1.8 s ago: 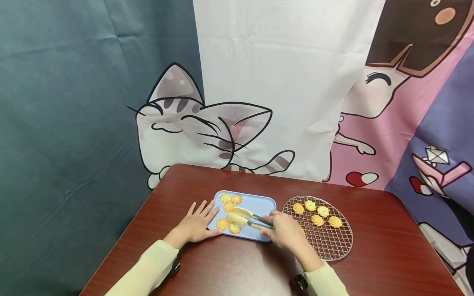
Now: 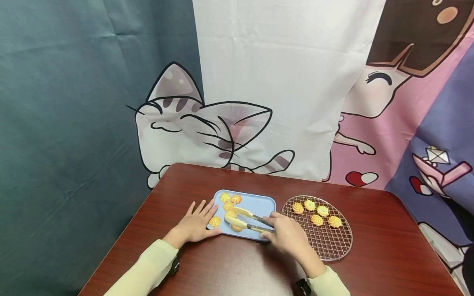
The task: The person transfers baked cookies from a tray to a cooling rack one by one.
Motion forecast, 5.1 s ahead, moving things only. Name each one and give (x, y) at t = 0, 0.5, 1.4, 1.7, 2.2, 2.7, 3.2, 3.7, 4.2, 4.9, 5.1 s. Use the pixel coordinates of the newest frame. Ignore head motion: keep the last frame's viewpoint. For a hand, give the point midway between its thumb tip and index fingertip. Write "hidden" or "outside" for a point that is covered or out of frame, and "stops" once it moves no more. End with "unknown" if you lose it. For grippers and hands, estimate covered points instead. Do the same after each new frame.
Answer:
metal tongs with yellow tips: (250, 222) (264, 222) (292, 227) (302, 229) (311, 231) (320, 233) (323, 234) (324, 233) (325, 233) (323, 231) (315, 230)
yellow swirl cookie: (231, 215) (242, 212) (269, 214) (278, 215) (288, 217) (297, 218) (301, 220) stops
right hand: (261, 228) (274, 229) (305, 237) (315, 239) (325, 242) (334, 244) (337, 245) (338, 245) (338, 245) (335, 243) (328, 242)

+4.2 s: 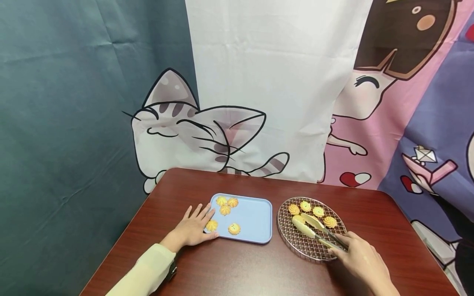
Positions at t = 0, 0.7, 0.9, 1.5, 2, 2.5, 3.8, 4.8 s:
metal tongs with yellow tips: (320, 233) (318, 231) (310, 230) (291, 231) (281, 232) (270, 233) (257, 234) (254, 229)
right hand: (333, 244) (330, 242) (323, 241) (303, 241) (292, 240) (282, 241) (268, 241) (264, 234)

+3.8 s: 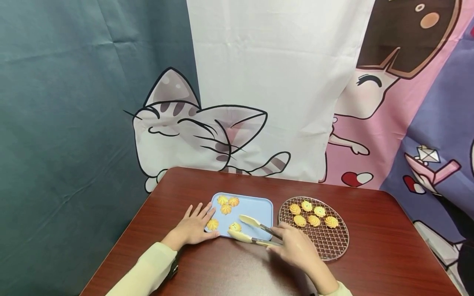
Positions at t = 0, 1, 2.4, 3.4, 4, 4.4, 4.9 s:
metal tongs with yellow tips: (258, 234) (255, 228) (270, 223) (302, 225) (308, 226) stops
pale yellow swirl cookie: (235, 228) (235, 228) (249, 218) (280, 216) (286, 217) stops
right hand: (268, 241) (265, 234) (281, 231) (315, 234) (322, 237) stops

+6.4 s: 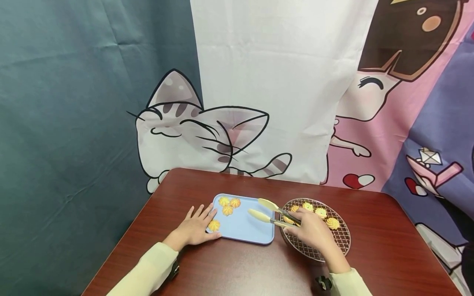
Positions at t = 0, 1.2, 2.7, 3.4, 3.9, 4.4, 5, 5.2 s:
metal tongs with yellow tips: (276, 215) (258, 210) (254, 208) (257, 208) (261, 210) (267, 213) (278, 218) (283, 219)
golden orange swirl cookie: (236, 202) (236, 202) (236, 202) (237, 202) (239, 201) (246, 204) (256, 208) (262, 211)
right hand: (286, 221) (267, 215) (263, 213) (266, 215) (270, 217) (277, 220) (290, 226) (294, 229)

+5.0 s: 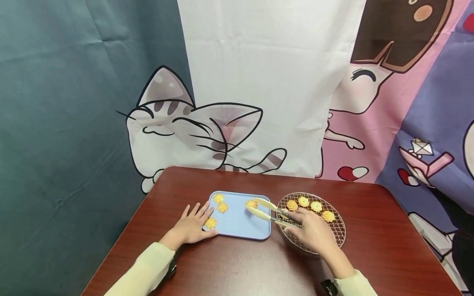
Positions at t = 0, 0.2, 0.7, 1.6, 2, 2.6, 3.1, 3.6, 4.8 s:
metal tongs with yellow tips: (274, 214) (279, 215) (282, 219) (281, 220) (282, 220) (301, 224) (320, 233) (332, 240) (339, 240)
golden orange swirl cookie: (252, 205) (257, 208) (257, 216) (260, 212) (260, 210) (275, 212) (293, 221) (305, 224) (311, 226)
right hand: (286, 222) (290, 225) (294, 228) (291, 227) (292, 227) (314, 235) (334, 246) (348, 256) (355, 254)

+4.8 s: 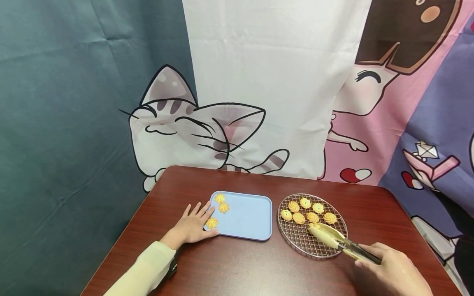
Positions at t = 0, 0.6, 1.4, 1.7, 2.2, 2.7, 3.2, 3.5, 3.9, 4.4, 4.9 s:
metal tongs with yellow tips: (341, 243) (343, 239) (309, 228) (298, 226) (278, 220) (263, 217) (251, 214) (248, 214) (244, 212) stops
right hand: (357, 257) (359, 255) (323, 239) (310, 234) (291, 228) (274, 223) (260, 219) (257, 218) (252, 218) stops

